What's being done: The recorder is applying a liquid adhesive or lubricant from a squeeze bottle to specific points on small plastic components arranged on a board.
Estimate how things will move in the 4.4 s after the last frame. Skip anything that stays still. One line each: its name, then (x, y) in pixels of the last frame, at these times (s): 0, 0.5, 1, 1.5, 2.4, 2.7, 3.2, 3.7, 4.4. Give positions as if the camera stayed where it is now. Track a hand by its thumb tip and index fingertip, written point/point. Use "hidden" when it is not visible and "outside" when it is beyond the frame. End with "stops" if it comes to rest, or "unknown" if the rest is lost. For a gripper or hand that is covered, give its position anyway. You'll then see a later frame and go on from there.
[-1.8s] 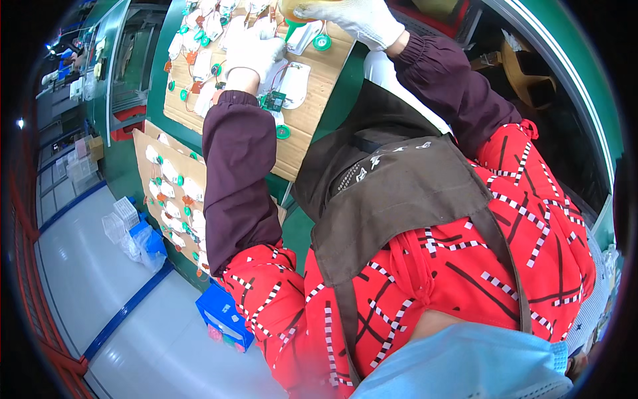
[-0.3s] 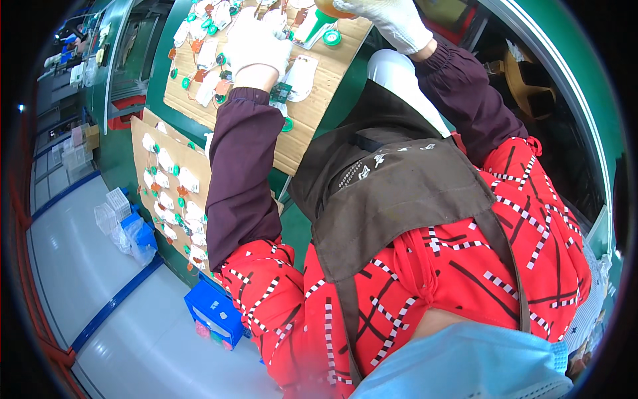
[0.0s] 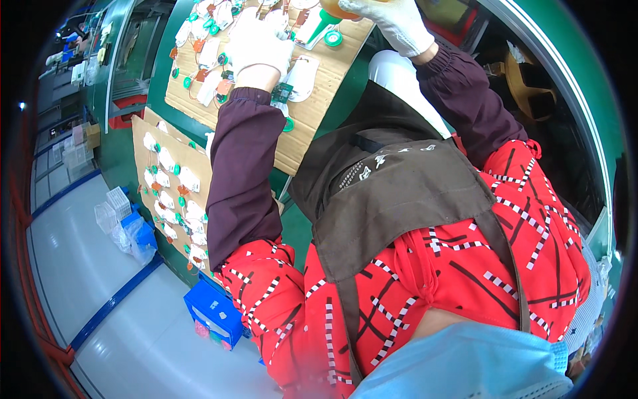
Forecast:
squeeze bottle with green nozzle: (337, 8) (337, 7) (339, 5) outside outside outside outside outside outside
left hand: (282, 39)/(274, 33) (281, 38)/(275, 31) (284, 36)/(275, 31) (290, 35)/(278, 24) (265, 48)/(257, 47) (257, 26)/(248, 21) (279, 16)/(259, 23) (279, 13)/(260, 15) (272, 20)/(261, 22)
right hand: (340, 5)/outside (341, 2)/outside outside outside outside outside outside outside outside

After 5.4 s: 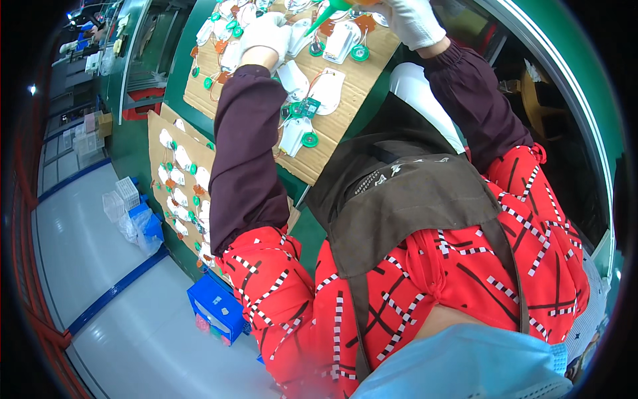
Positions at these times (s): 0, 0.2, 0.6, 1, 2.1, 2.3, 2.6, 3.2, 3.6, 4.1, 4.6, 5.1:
squeeze bottle with green nozzle: (357, 2) (321, 8) (316, 12) (306, 15) (302, 19) (303, 20) (309, 18) (316, 18) (320, 15) (315, 17) (314, 17) (326, 15)
left hand: (289, 27)/(283, 22) (272, 31)/(268, 24) (276, 29)/(277, 31) (279, 32)/(273, 32) (277, 50)/(270, 46) (276, 51)/(272, 48) (282, 53)/(267, 46) (279, 53)/(268, 47) (278, 52)/(265, 45) (277, 53)/(267, 45) (277, 53)/(266, 46) (272, 46)/(265, 38)
right hand: outside outside outside (302, 6)/outside (297, 10)/outside (297, 9)/outside (306, 2)/outside outside outside (315, 2)/outside (313, 1)/outside (324, 2)/outside

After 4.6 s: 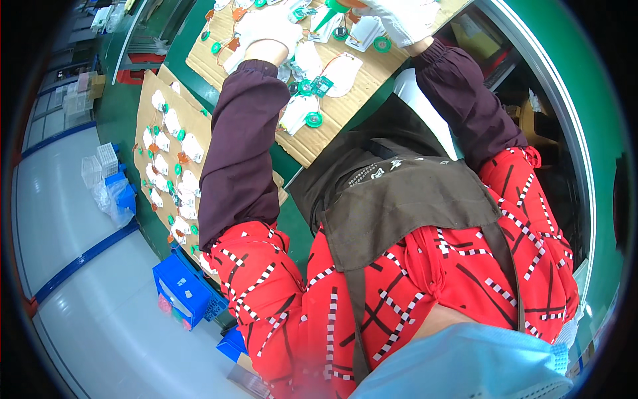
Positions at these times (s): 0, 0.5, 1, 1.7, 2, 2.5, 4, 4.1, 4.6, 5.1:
squeeze bottle with green nozzle: (347, 2) (359, 3) (490, 3) outside outside outside outside outside outside outside
white plastic component with circuit board: (297, 9) (294, 10) (282, 31) stops
left hand: (295, 31)/(285, 23) (292, 24)/(286, 15) (271, 11)/(275, 5) (301, 3)/outside outside (268, 11)/(270, 12) (269, 7)/(268, 5) (270, 6)/(270, 4) (271, 5)/(272, 7) (273, 7)/(275, 11)
right hand: outside outside (503, 6)/outside outside outside outside outside stops

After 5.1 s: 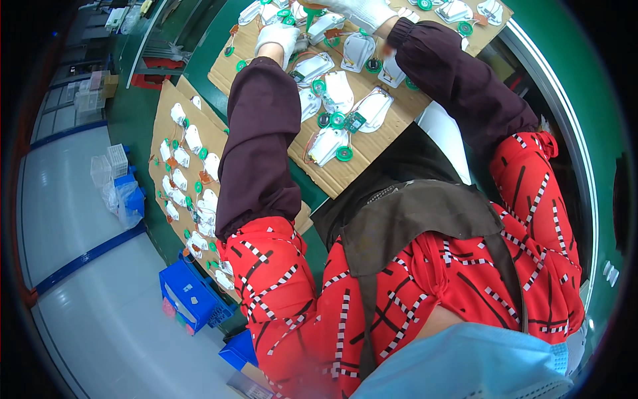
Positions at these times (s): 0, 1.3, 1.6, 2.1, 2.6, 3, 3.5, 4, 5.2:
squeeze bottle with green nozzle: (315, 4) (491, 44) (487, 36) (478, 22) outside (511, 26) (544, 66) (509, 6) outside
left hand: (296, 29)/(298, 31) (294, 23)/(289, 16) (254, 15)/(246, 9) (202, 68)/(192, 58) (215, 137)/(207, 124) (249, 46)/(245, 41) (293, 11)/(281, 13) (288, 20)/(284, 22) (290, 23)/(292, 26)
right hand: outside (510, 19)/(485, 5) (537, 39)/(518, 23) (506, 1)/outside unknown

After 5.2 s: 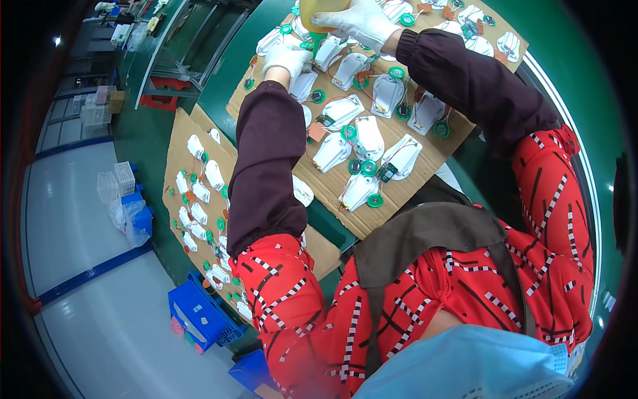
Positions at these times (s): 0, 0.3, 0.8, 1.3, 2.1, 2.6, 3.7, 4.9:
squeeze bottle with green nozzle: (322, 13) (325, 19) (333, 20) (335, 16) (343, 25) (334, 23) (342, 23) (320, 39)
left hand: (310, 54)/(311, 56) (311, 57)/(311, 61) (311, 57)/(307, 56) (322, 53)/(317, 49) (315, 60)/(310, 58) (312, 60)/(310, 59) (314, 59)/(308, 58) (292, 52)/(298, 50)
right hand: (316, 21)/outside (320, 27)/(316, 7) (328, 25)/(327, 14) (329, 17)/(329, 5) (336, 28)/(336, 11) (328, 20)/(333, 10) (339, 8)/(337, 0) (314, 45)/(309, 20)

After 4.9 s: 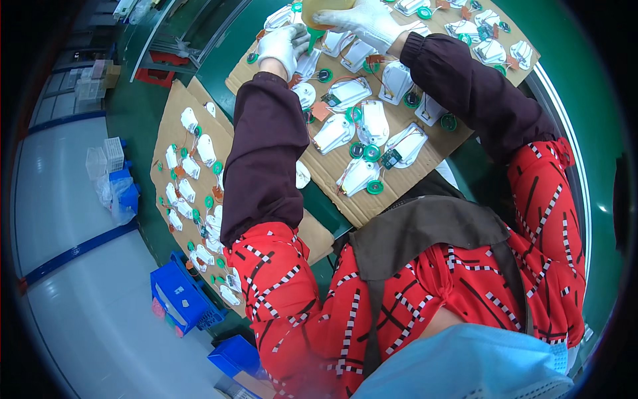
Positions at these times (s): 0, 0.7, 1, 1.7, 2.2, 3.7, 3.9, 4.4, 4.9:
squeeze bottle with green nozzle: (324, 12) (322, 14) (320, 12) (316, 9) (313, 10) hidden hidden outside outside
left hand: (293, 27)/(300, 26) (279, 38)/(276, 33) (275, 57)/(270, 53) (314, 55)/(285, 66) (315, 59)/(291, 67) (286, 43)/(283, 40) (264, 46)/(265, 37) (289, 39)/(279, 40) (279, 49)/(275, 49)
right hand: (317, 16)/outside (318, 10)/outside outside (314, 4)/outside (308, 8)/outside unknown

